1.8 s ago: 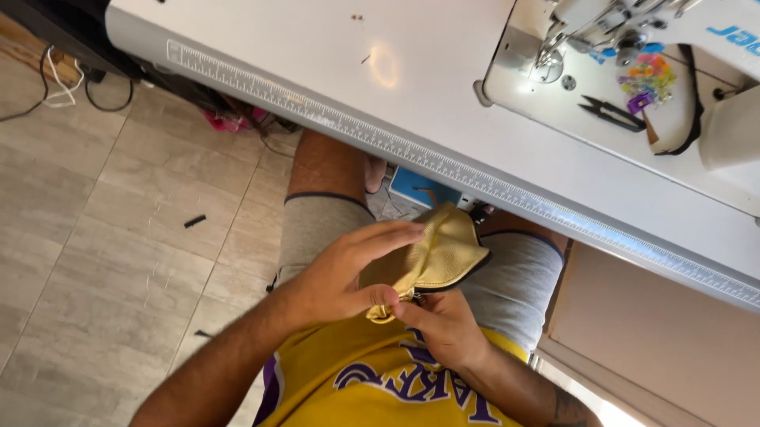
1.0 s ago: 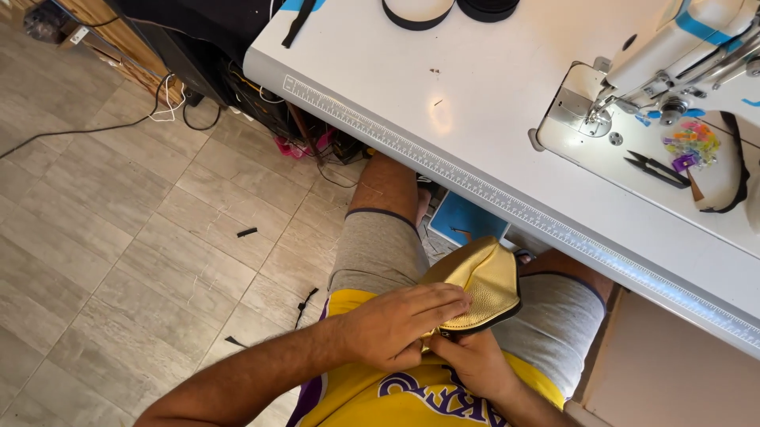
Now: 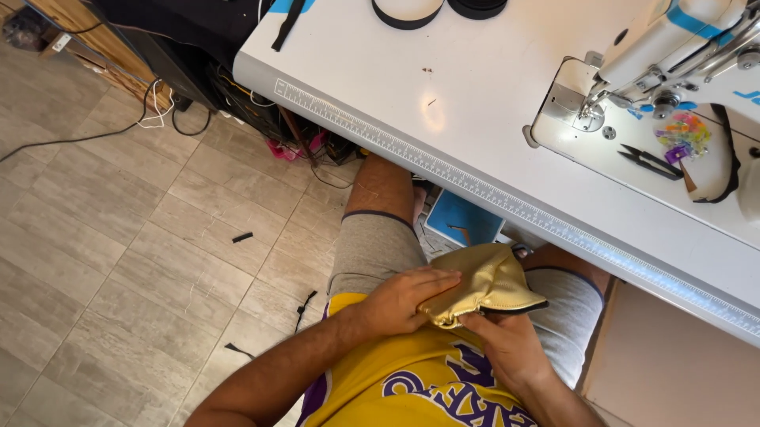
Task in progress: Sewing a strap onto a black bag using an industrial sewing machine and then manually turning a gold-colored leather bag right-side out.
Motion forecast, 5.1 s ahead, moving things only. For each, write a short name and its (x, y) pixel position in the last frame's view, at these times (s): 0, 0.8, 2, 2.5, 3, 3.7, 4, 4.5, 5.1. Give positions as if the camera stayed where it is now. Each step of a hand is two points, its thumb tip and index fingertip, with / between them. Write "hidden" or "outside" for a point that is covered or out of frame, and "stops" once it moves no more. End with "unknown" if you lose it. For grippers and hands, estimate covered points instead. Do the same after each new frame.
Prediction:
gold leather bag: (477, 285) (402, 272) (421, 292) (426, 242) (428, 246) (410, 269) (410, 267) (400, 266) (395, 277)
left hand: (442, 317)/(460, 276) (375, 202)/(373, 218) (382, 207)/(390, 214) (396, 251)/(388, 204) (413, 223)/(408, 174) (383, 212)/(378, 236) (385, 218)/(370, 230) (386, 230)/(364, 235) (375, 240)/(368, 242)
right hand: (462, 315)/(465, 284) (402, 345)/(389, 309) (449, 363)/(414, 324) (514, 268)/(467, 235) (460, 271)/(464, 263) (444, 248)/(442, 227) (444, 244)/(446, 239) (444, 255)/(445, 259) (426, 297)/(415, 288)

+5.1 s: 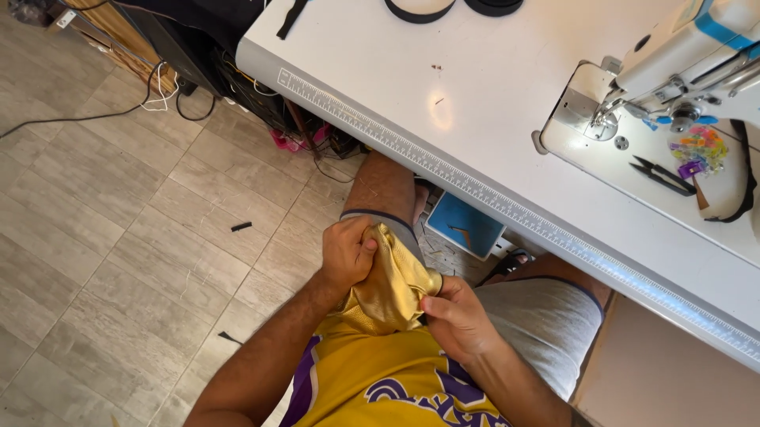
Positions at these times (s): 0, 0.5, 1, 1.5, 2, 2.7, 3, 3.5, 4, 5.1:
gold leather bag: (389, 281) (394, 279) (399, 304) (402, 271) (402, 268) (416, 271) (408, 278) (469, 314) (462, 346) (520, 265)
left hand: (371, 243)/(365, 243) (378, 244)/(362, 240) (368, 268)/(376, 248) (369, 241)/(353, 230) (373, 238)/(350, 233) (377, 229)/(365, 229) (364, 237)/(361, 235) (441, 230)/(431, 243) (464, 298)/(469, 277) (524, 333)/(508, 274)
right hand: (420, 304)/(409, 294) (436, 294)/(421, 282) (429, 352)/(394, 300) (432, 323)/(416, 285) (443, 298)/(430, 274) (470, 291)/(453, 260) (455, 325)/(434, 288) (525, 310)/(521, 279) (456, 338)/(460, 339) (532, 258)/(579, 211)

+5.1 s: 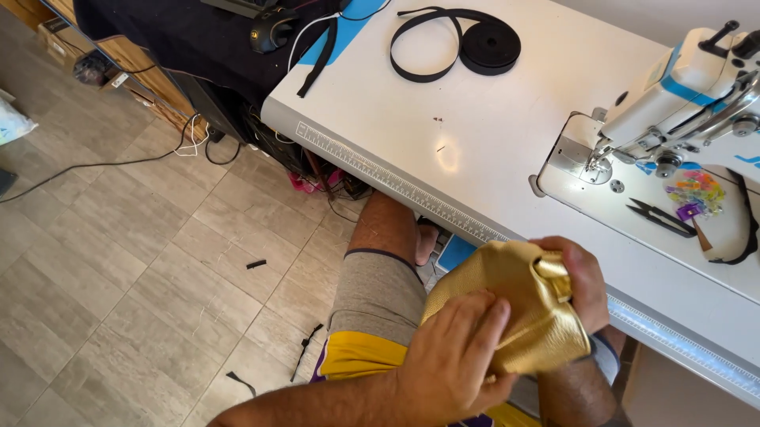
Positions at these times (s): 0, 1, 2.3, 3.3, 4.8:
gold leather bag: (517, 302) (510, 319) (523, 332) (525, 323) (447, 260)
left hand: (522, 370)/(505, 311) (511, 302)/(478, 310) (528, 339)/(488, 344) (510, 326)/(473, 331) (429, 269)/(429, 288)
right hand: (528, 296)/(568, 251) (496, 220)/(510, 200) (502, 212)/(526, 240) (527, 234)/(544, 220) (400, 347)/(402, 331)

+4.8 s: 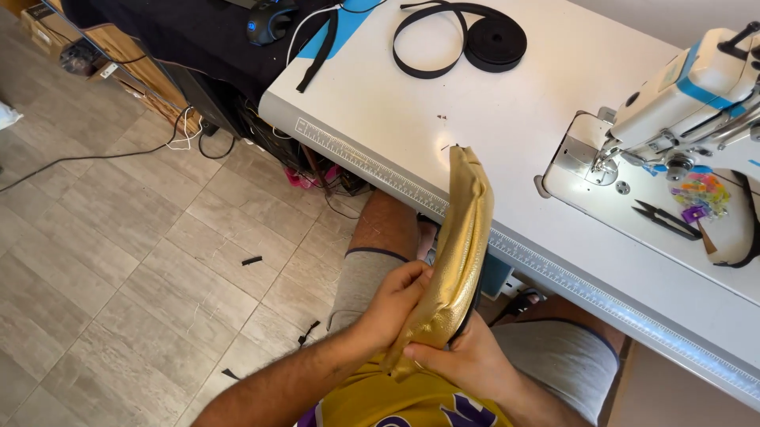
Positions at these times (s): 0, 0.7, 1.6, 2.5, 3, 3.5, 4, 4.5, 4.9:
gold leather bag: (454, 263) (469, 283) (458, 261) (456, 278) (473, 274) (476, 272) (480, 267) (483, 279) (481, 280)
left hand: (435, 272)/(434, 291) (432, 258)/(430, 282) (428, 225)/(449, 246) (438, 248)/(430, 282) (440, 239)/(437, 271) (436, 235)/(438, 265) (439, 247)/(431, 277) (452, 249)/(430, 280) (451, 254)/(433, 285)
right hand: (405, 351)/(407, 335) (415, 360)/(419, 341) (441, 342)/(447, 314) (447, 367)/(429, 312) (462, 327)/(474, 278) (463, 346)/(477, 284) (514, 341)/(471, 275) (470, 343)/(470, 279) (457, 351)/(456, 281)

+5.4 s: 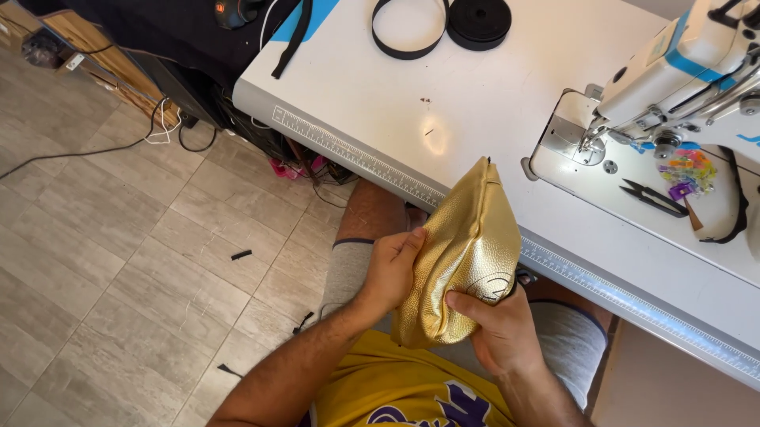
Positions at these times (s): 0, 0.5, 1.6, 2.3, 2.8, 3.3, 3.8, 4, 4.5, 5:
gold leather bag: (463, 261) (460, 272) (454, 267) (459, 263) (459, 251) (463, 254) (466, 296) (436, 311) (434, 330) (452, 342)
left hand: (421, 231)/(409, 264) (420, 241)/(411, 273) (417, 236)/(431, 262) (412, 224)/(428, 245) (406, 208)/(416, 243) (416, 218)/(416, 252) (433, 267)/(424, 278) (450, 284)/(436, 300) (443, 279)/(436, 310) (456, 284)/(449, 312)
right hand: (447, 298)/(460, 261) (451, 318)/(453, 263) (430, 347)/(441, 284) (453, 328)/(456, 265) (459, 303)/(464, 255) (448, 342)/(452, 272) (492, 342)/(467, 269) (440, 348)/(425, 308) (443, 359)/(419, 319) (481, 381)/(448, 312)

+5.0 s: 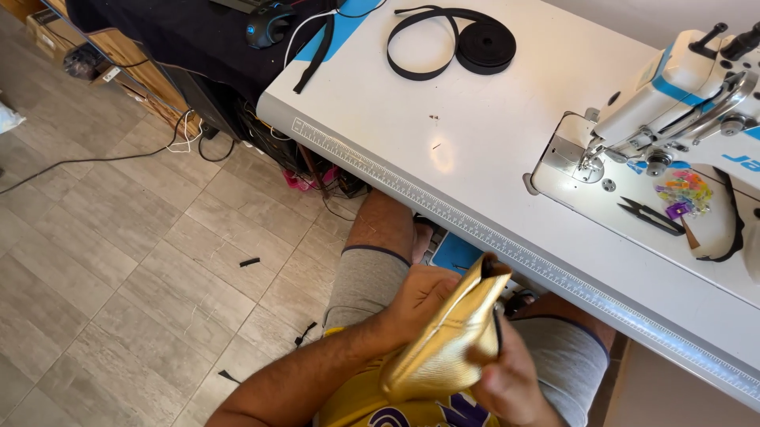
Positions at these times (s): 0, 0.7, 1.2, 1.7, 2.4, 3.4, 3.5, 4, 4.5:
gold leather bag: (451, 336) (447, 301) (466, 309) (459, 230) (450, 242) (454, 301) (476, 320) (439, 263) (462, 253)
left hand: (457, 280)/(450, 310) (442, 309)/(471, 257) (438, 424)/(498, 390) (390, 205)/(416, 201) (398, 210)/(403, 240) (427, 204)/(443, 232) (440, 214)/(482, 232) (389, 256)/(456, 192) (430, 278)/(440, 211)
right hand: (478, 371)/(449, 309) (502, 345)/(452, 289) (539, 326)/(490, 275) (472, 285)/(475, 240) (465, 309)/(461, 275) (487, 341)/(458, 315) (473, 387)/(449, 355) (422, 378)/(424, 348) (433, 267)/(430, 246)

